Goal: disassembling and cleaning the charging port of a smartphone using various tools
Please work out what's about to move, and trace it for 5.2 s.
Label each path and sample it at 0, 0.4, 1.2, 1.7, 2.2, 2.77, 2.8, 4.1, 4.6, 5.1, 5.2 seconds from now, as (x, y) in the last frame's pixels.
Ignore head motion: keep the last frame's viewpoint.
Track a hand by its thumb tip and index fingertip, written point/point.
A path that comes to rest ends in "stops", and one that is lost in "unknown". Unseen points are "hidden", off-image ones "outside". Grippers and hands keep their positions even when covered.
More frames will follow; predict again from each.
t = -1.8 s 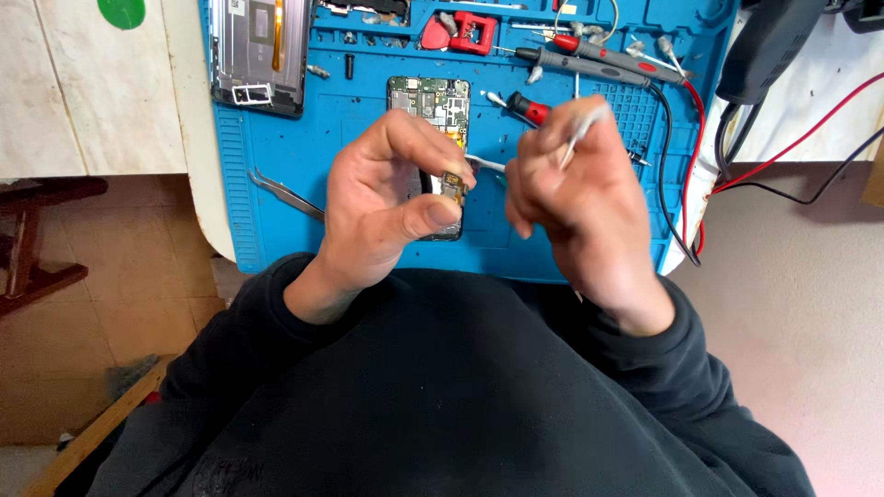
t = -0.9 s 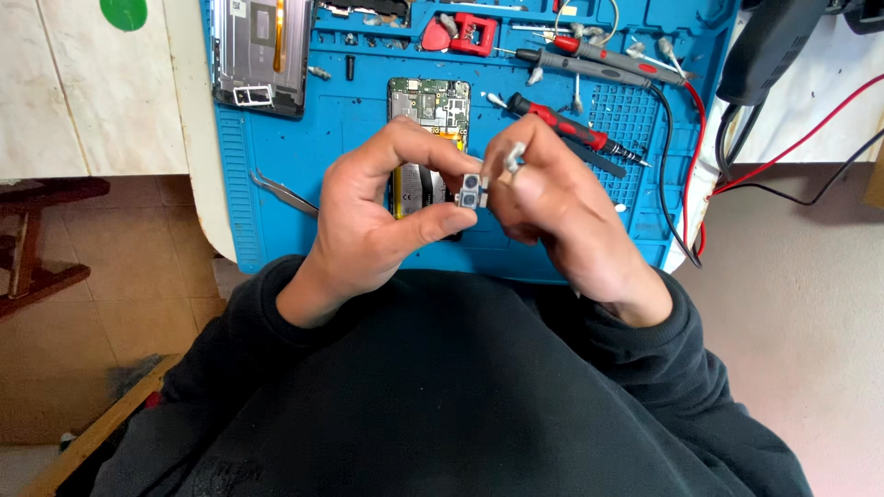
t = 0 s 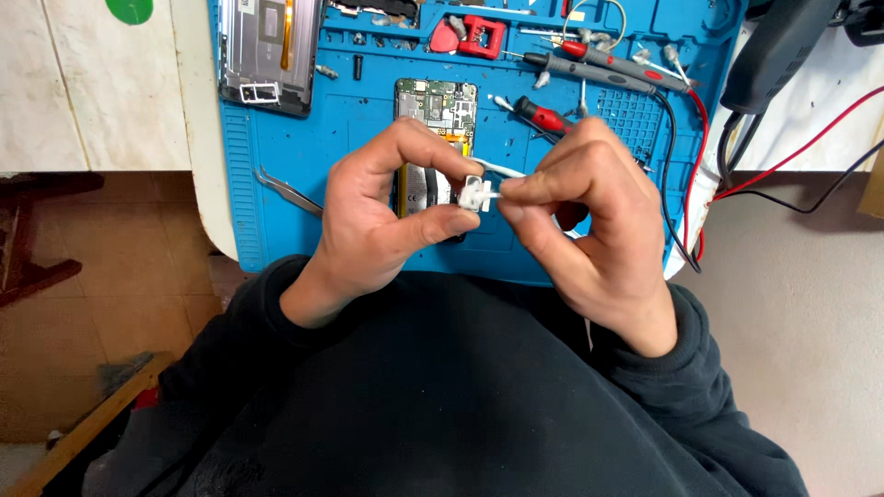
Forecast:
small dual camera module: (475, 193) (471, 191) (469, 192) (466, 193) (466, 196) (461, 198) (461, 200) (466, 200) (478, 209) (463, 211) (463, 214)
white cotton swab: (508, 196) (514, 195) (534, 209) (519, 205) (520, 210) (519, 191) (519, 194) (558, 239) (554, 189) (536, 181) (529, 199)
left hand: (476, 216)/(467, 172) (473, 214)/(462, 170) (471, 220)/(462, 171) (465, 219)/(458, 172) (465, 225)/(457, 175) (464, 223)/(448, 175) (463, 223)/(448, 176) (464, 224)/(452, 178) (489, 239)/(478, 180) (479, 243)/(462, 190) (478, 244)/(463, 190)
right hand: (504, 201)/(512, 195) (514, 206)/(512, 188) (510, 213)/(525, 199) (503, 204)/(520, 195) (503, 207)/(520, 197) (503, 192)/(522, 187) (503, 190)/(521, 184) (482, 220)/(497, 192) (499, 206)/(509, 205) (551, 188)/(543, 198) (531, 205)/(535, 202)

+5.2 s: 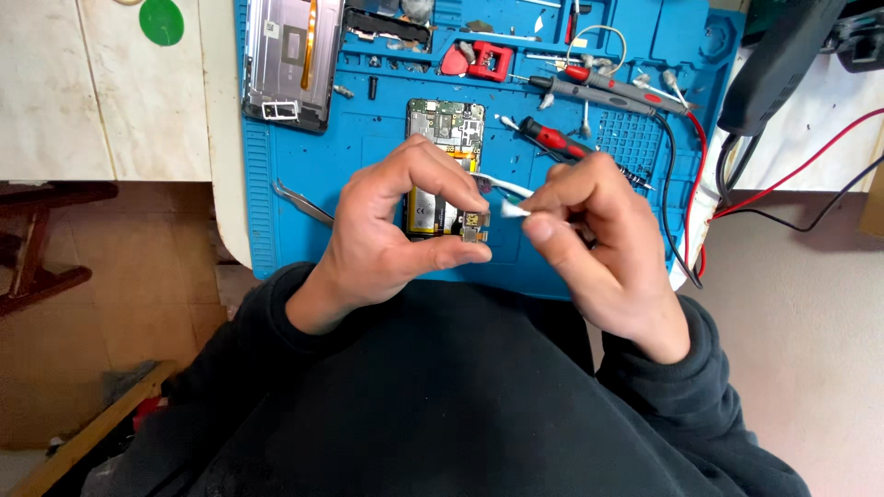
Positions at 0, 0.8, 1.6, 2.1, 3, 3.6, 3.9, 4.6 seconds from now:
small dual camera module: (474, 226) (467, 227) (465, 224) (468, 223) (467, 226) (465, 201) (478, 205) (484, 222)
white cotton swab: (536, 214) (536, 218) (528, 213) (525, 202) (522, 231) (626, 153) (629, 127) (629, 127)
purple and white toothbrush: (522, 191) (522, 191) (522, 191) (522, 191) (522, 191) (522, 191) (563, 202) (579, 221)
left hand: (487, 255)/(474, 204) (476, 259)/(460, 213) (472, 256)/(461, 212) (473, 254)/(462, 211) (476, 260)/(458, 210) (478, 231)/(457, 183) (495, 234)/(476, 187) (497, 248)/(486, 201)
right hand: (538, 220)/(542, 217) (524, 225)/(533, 212) (509, 220)/(527, 212) (512, 211)/(534, 205) (500, 241)/(521, 231) (616, 145)/(639, 152) (564, 185)/(589, 175) (585, 238)/(598, 221)

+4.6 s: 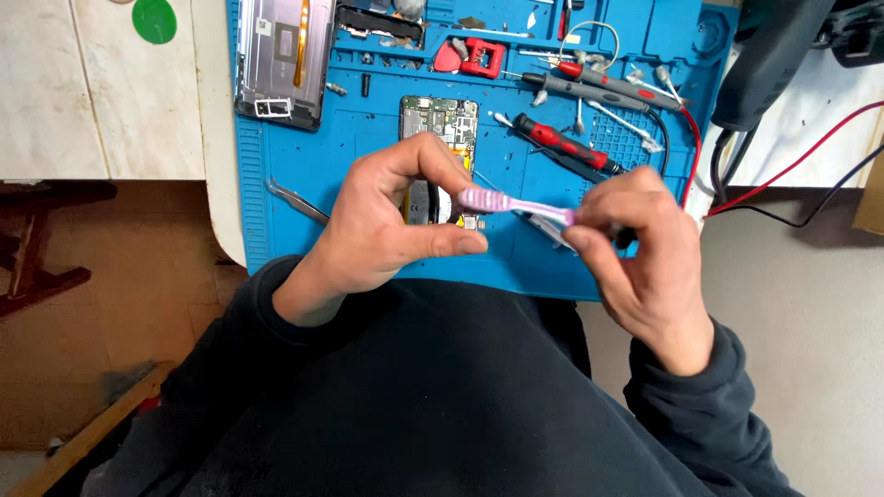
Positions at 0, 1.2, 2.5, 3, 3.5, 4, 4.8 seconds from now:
small dual camera module: (471, 218) (448, 216) (438, 208) (443, 204) (438, 215) (431, 198) (422, 188)
purple and white toothbrush: (564, 215) (553, 227) (509, 146) (509, 146) (509, 146) (509, 146) (541, 166)
left hand: (484, 244)/(473, 197) (456, 253)/(446, 203) (451, 233)/(441, 194) (442, 218)/(423, 203) (436, 235)/(452, 185) (446, 219)/(423, 180) (437, 210)/(415, 177)
right hand: (574, 234)/(587, 217) (546, 244)/(572, 235) (451, 228)/(451, 209) (455, 211)/(468, 207) (455, 222)/(466, 225) (581, 147)/(590, 134) (557, 173)/(586, 170)

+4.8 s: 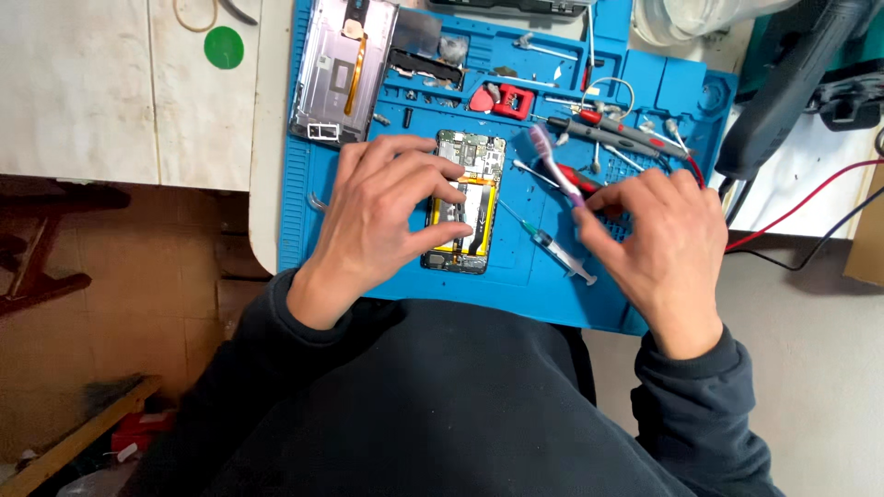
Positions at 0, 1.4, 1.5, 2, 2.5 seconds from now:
small dual camera module: (457, 213) (450, 196) (448, 196) (473, 235) (477, 243)
purple and white toothbrush: (575, 197) (537, 171) (552, 150) (577, 161) (577, 161)
left hand: (468, 233)/(453, 202) (462, 208)/(436, 187) (462, 208)/(437, 185) (476, 262)/(482, 218) (478, 266)/(490, 234)
right hand: (577, 207)/(603, 206) (546, 174)/(556, 168) (556, 162)/(566, 156) (532, 234)/(549, 201) (488, 250)/(492, 229)

